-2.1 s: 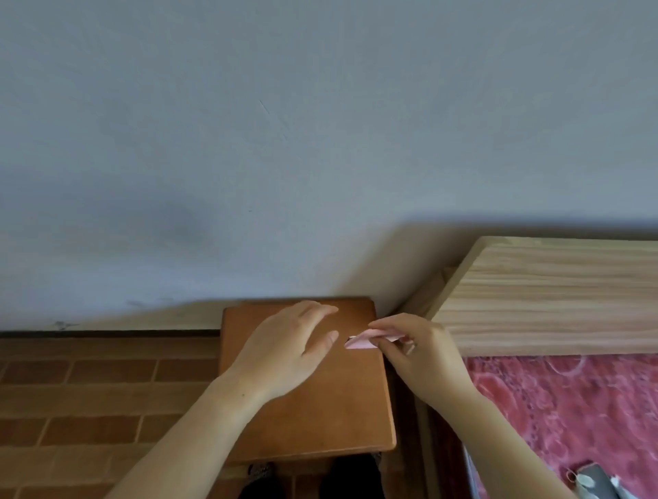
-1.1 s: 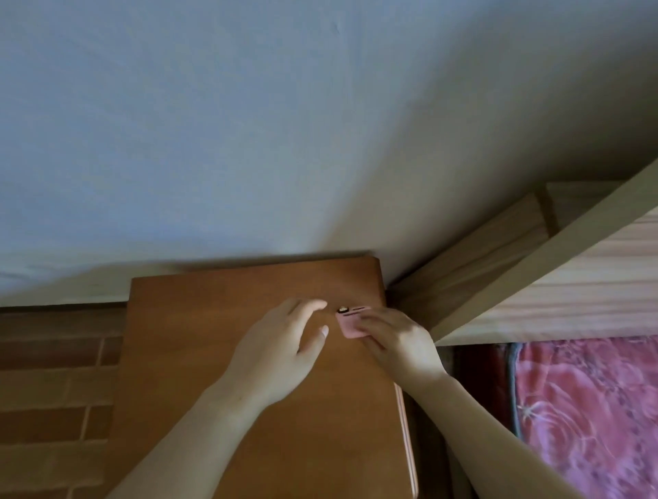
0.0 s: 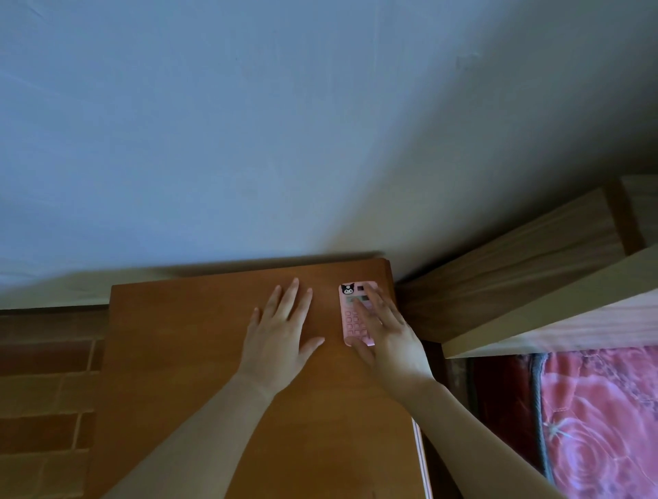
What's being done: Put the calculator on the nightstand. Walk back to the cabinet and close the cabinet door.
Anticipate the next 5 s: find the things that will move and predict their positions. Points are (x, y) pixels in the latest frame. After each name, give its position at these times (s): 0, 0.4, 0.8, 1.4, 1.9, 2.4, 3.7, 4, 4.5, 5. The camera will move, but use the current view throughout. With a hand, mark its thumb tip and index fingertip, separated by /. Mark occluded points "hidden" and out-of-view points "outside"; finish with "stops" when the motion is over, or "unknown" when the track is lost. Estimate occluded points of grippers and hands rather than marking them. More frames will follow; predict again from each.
pink calculator: (361, 313) (361, 300) (361, 296) (362, 301) (362, 301) hidden hidden hidden hidden hidden
left hand: (325, 333)/(309, 283) (332, 330)/(316, 280) (337, 330)/(325, 278) (307, 335)/(312, 274) unknown
right hand: (349, 338)/(358, 299) (349, 323)/(357, 288) (351, 318)/(357, 281) (335, 333)/(351, 279) unknown

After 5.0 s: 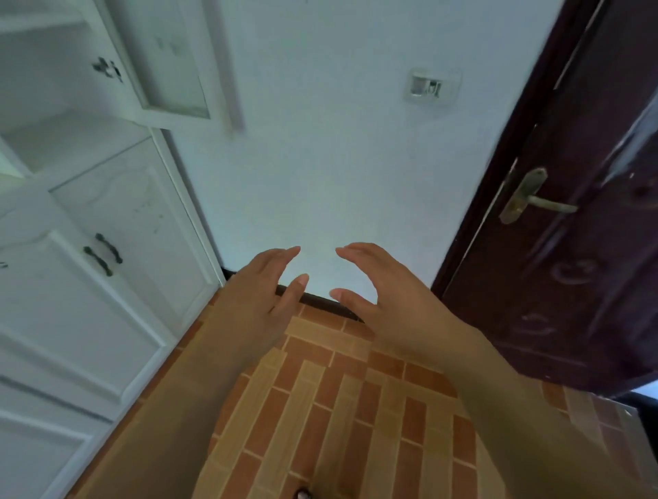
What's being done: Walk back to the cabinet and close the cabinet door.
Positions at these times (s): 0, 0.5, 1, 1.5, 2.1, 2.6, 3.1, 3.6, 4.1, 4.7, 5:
white cabinet door with glass panel: (159, 46) (159, 46) (159, 46) (159, 46) (159, 46) (159, 46) outside outside outside outside outside
left hand: (306, 276)/(302, 247) (261, 168)/(258, 156) (254, 81)/(244, 72) (220, 6)/outside outside outside outside outside outside outside outside
right hand: (330, 288)/(333, 246) (283, 176)/(284, 153) (268, 83)/(264, 68) (233, 19)/outside outside outside outside outside outside outside outside

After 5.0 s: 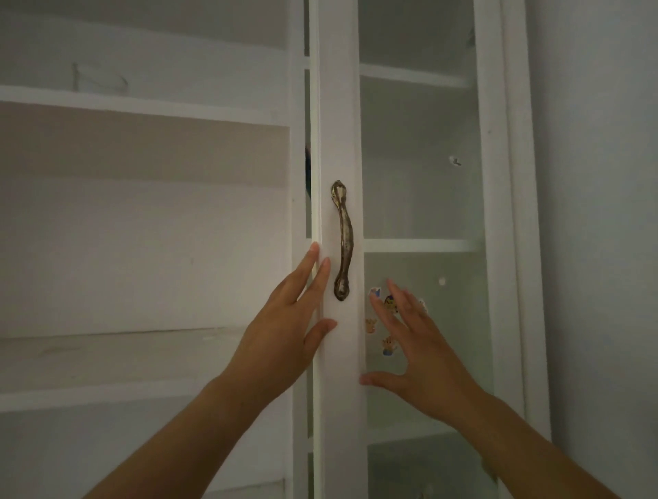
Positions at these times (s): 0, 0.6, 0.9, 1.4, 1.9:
left hand: (342, 320)/(329, 255) (335, 326)/(319, 260) (335, 326)/(318, 262) (335, 339)/(334, 270) (332, 351)/(320, 278)
right hand: (357, 380)/(374, 294) (352, 369)/(361, 290) (349, 364)/(362, 291) (356, 366)/(364, 291) (353, 373)/(360, 294)

